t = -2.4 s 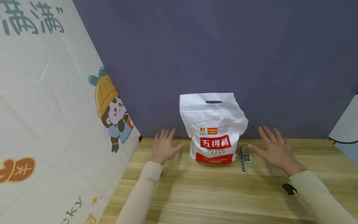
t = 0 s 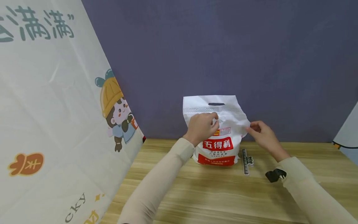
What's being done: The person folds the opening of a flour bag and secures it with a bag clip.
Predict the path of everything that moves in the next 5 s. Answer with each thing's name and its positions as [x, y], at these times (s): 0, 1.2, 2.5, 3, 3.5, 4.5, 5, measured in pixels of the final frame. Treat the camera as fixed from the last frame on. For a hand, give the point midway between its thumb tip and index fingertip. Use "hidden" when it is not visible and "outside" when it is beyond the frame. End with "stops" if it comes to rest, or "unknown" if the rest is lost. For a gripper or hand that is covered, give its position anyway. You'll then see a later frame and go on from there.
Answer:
left hand: [219, 120] [228, 97] [228, 100] [230, 100] [229, 100] [231, 99] [229, 103]
right hand: [251, 127] [246, 124] [243, 127] [246, 128] [247, 128] [247, 124] [248, 124]

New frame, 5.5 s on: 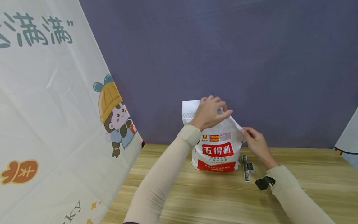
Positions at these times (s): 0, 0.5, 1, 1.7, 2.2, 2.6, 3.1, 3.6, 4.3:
right hand: [244, 130] [241, 129] [236, 127] [237, 128] [239, 131] [243, 133] [246, 135] [247, 137] [247, 138]

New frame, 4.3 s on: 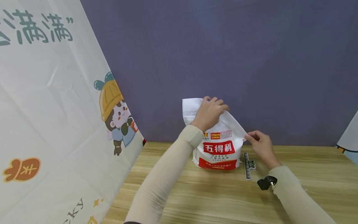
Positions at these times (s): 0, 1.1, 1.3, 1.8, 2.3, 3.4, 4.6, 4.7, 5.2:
metal bag clip: [248, 166] [248, 166] [248, 166] [248, 166] [248, 166] [253, 165] [263, 149] [263, 149] [263, 142]
right hand: [249, 136] [256, 143] [258, 149] [260, 159] [259, 166] [260, 165] [272, 146] [272, 145] [272, 139]

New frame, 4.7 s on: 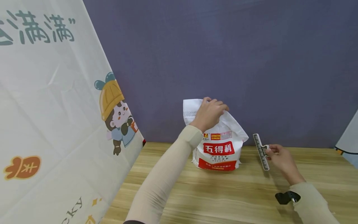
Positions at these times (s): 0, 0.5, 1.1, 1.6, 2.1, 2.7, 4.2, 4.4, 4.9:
metal bag clip: [262, 152] [262, 145] [255, 140] [251, 136] [246, 131] [245, 126] [236, 128] stops
right hand: [271, 149] [271, 142] [265, 138] [261, 134] [257, 129] [255, 123] [245, 123] stops

